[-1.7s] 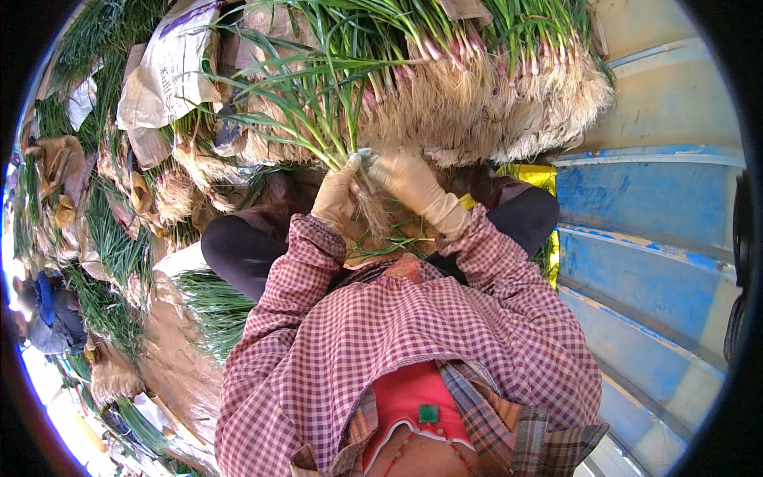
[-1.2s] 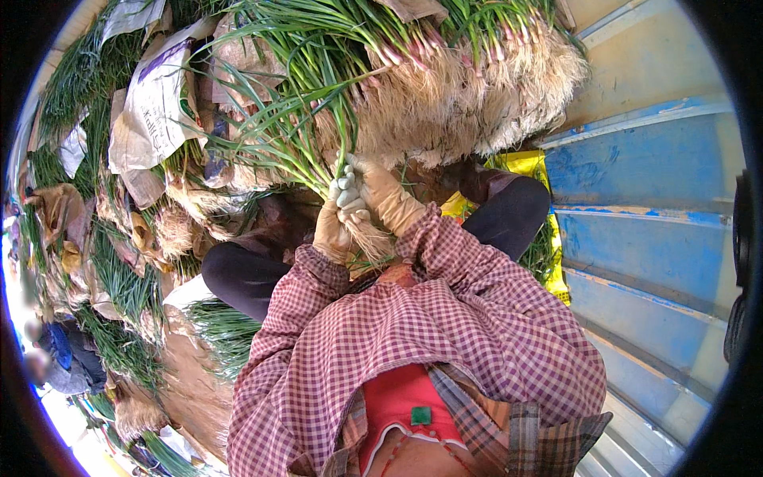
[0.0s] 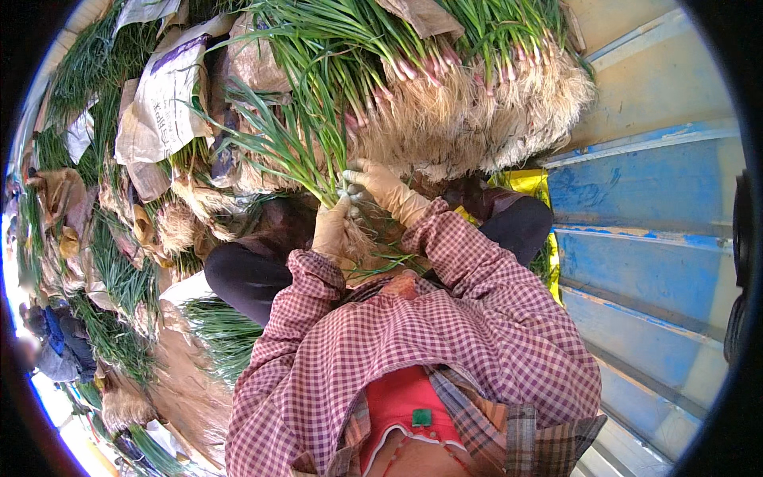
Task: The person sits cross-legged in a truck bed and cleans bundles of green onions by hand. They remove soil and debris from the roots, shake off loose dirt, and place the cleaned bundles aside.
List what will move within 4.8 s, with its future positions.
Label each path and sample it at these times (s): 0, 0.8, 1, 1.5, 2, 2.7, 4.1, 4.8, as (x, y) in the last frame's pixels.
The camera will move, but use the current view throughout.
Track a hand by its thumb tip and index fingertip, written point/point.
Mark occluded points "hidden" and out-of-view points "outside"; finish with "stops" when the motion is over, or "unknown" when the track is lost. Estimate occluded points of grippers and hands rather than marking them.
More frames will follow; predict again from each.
bunch of green onions: (320, 167) (315, 174) (319, 177) (206, 177) (258, 141) (268, 148) (281, 154) (305, 162)
tan woven sack: (424, 16) (424, 16) (424, 16) (424, 16) outside hidden (434, 10) (434, 10)
left hand: (346, 193)/(345, 185) (334, 198)/(341, 194) (347, 197)/(352, 198) (214, 208)/(218, 185) (276, 145)/(286, 137) (294, 152)/(301, 150) (319, 161)/(326, 153) (333, 181)/(340, 172)
right hand: (346, 174)/(342, 175) (405, 211)/(402, 202) (348, 152)/(354, 143) (387, 169)/(390, 151) outside (469, 2)/(469, 6) (362, 109)/(367, 109) (369, 136)/(358, 139)

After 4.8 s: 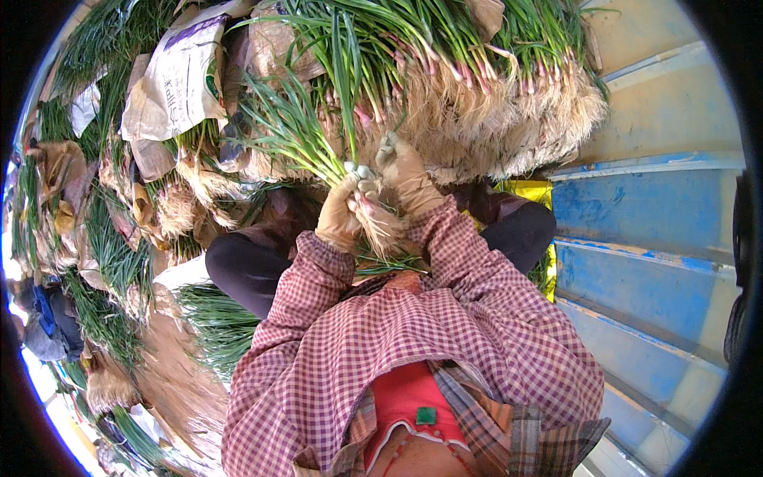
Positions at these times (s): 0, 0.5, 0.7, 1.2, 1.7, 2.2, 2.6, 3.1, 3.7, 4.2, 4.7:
bunch of green onions: (322, 155) (321, 158) (310, 167) (320, 149) (314, 171) (297, 165) (299, 163) (315, 181) (311, 172) (310, 177) (304, 173)
left hand: (349, 177)/(357, 168) (362, 183)/(359, 177) (347, 176)/(356, 170) (358, 162)/(363, 159) (344, 190)/(350, 185) (329, 172)/(336, 163) (337, 177)/(344, 170) (334, 224)/(335, 211) (348, 192)/(356, 186) (340, 197)/(349, 190) (333, 190)/(340, 182)
right hand: (387, 135)/(376, 137) (372, 177)/(381, 172) (387, 111)/(396, 104) (393, 170)/(390, 167) (355, 163)/(360, 162) (358, 127)/(366, 125) (391, 162)/(389, 162) (374, 165)/(370, 166) (366, 175)/(374, 169) (362, 147)/(358, 142) (382, 161)/(383, 153)

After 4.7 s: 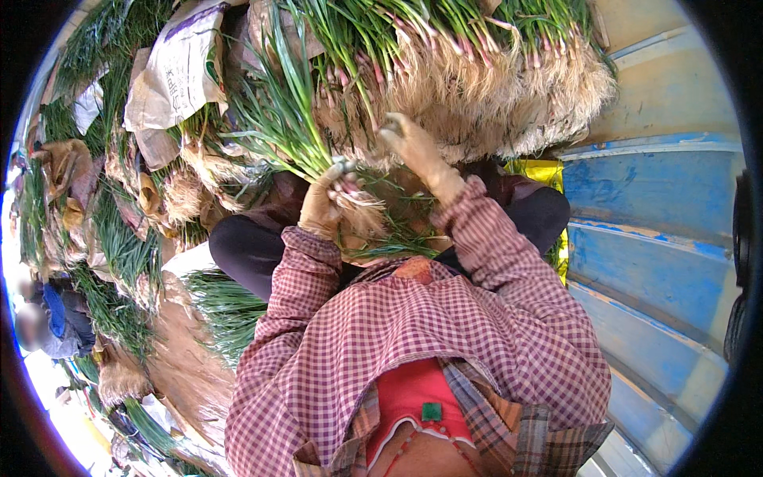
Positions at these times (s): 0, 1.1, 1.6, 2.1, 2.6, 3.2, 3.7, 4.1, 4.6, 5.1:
bunch of green onions: (305, 150) (249, 146) (267, 145) (301, 134) (304, 141) (308, 152) (300, 149) (282, 146) (275, 112) (293, 125)
left hand: (335, 165)/(343, 158) (265, 182)/(266, 160) (290, 166)/(297, 154) (335, 151)/(340, 148) (334, 163)/(340, 156) (316, 183)/(325, 180) (298, 196)/(300, 186) (289, 186)/(291, 180) (284, 143)/(307, 111) (332, 144)/(338, 137)
right hand: (386, 135)/(386, 129) (375, 139)/(382, 135) (405, 184)/(409, 175) (357, 168)/(355, 158) (342, 136)/(338, 148) (333, 139)/(329, 143) (327, 138)/(329, 115) (343, 213)/(332, 207) (356, 104)/(366, 99) (377, 149)/(376, 142)

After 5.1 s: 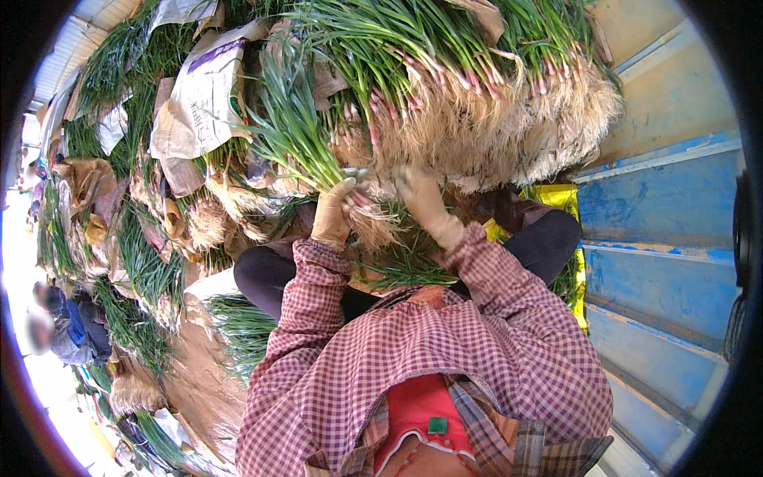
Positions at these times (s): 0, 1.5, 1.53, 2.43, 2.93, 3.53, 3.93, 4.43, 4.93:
bunch of green onions: (315, 161) (345, 185) (345, 184) (160, 175) (324, 169) (329, 179) (224, 199) (220, 86) (306, 142)
left hand: (351, 180)/(358, 172) (352, 230)/(369, 215) (354, 230)/(371, 214) (164, 217)/(166, 192) (352, 188)/(358, 183) (362, 207)/(374, 195) (233, 223)/(242, 206) (221, 96)/(242, 70) (322, 159)/(332, 143)
right hand: (395, 183)/(394, 176) (371, 187)/(363, 188) (369, 186)/(362, 187) (409, 69)/(411, 69) (401, 182)/(393, 181) (374, 178)/(368, 182) (435, 218)/(433, 207) (437, 63)/(444, 42) (425, 122)/(416, 86)

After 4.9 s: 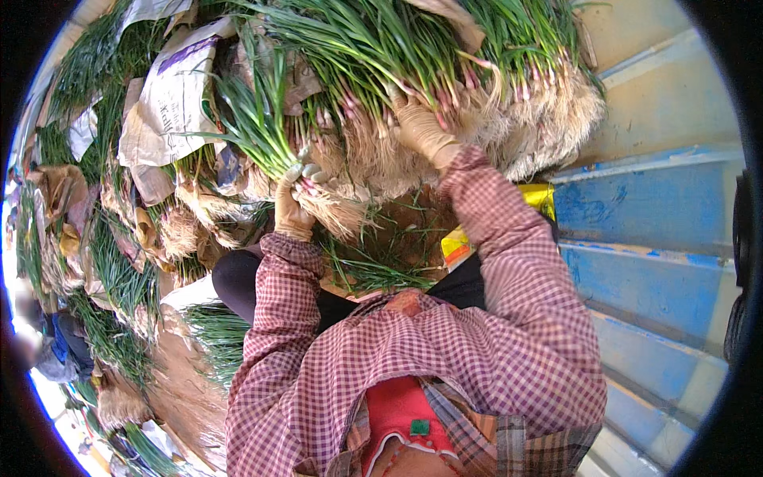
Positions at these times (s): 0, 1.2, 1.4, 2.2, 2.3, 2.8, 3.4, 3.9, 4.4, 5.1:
bunch of green onions: (277, 153) (326, 162) (318, 163) (317, 159) (310, 159) (296, 176) (314, 174) (322, 177) (313, 176) (308, 176)
left hand: (294, 171)/(304, 153) (361, 190)/(367, 182) (341, 193)/(354, 171) (348, 176)/(354, 169) (342, 177)/(350, 168) (313, 198)/(329, 170) (348, 188)/(357, 177) (355, 197)/(363, 188) (332, 213)/(346, 204) (339, 192)/(352, 178)
right hand: (399, 126)/(390, 88) (372, 149)/(370, 148) (384, 149)/(391, 137) (355, 150)/(362, 152) (351, 151)/(357, 155) (371, 78)/(379, 73) (368, 167)/(356, 169) (378, 159)/(371, 163) (356, 163)/(353, 168) (380, 171)/(380, 163)

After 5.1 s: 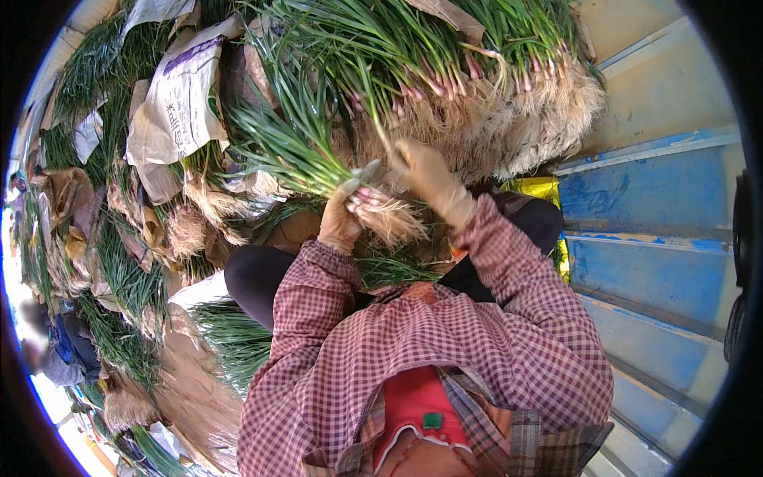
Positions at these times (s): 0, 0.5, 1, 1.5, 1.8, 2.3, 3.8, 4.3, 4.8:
bunch of green onions: (320, 167) (334, 169) (291, 197) (334, 170) (335, 165) (329, 176) (323, 172) (307, 188) (252, 196)
left hand: (351, 182)/(363, 169) (341, 194)/(361, 182) (294, 241)/(301, 241) (373, 192)/(379, 188) (364, 192)/(369, 186) (348, 208)/(357, 197) (355, 192)/(366, 183) (316, 218)/(324, 199) (256, 225)/(265, 192)
right hand: (390, 163)/(389, 156) (362, 154)/(353, 155) (388, 155)/(394, 147) (389, 147)/(392, 139) (377, 164)/(379, 168) (375, 162)/(384, 154) (361, 164)/(361, 158) (392, 160)/(389, 157) (338, 101)/(349, 72)

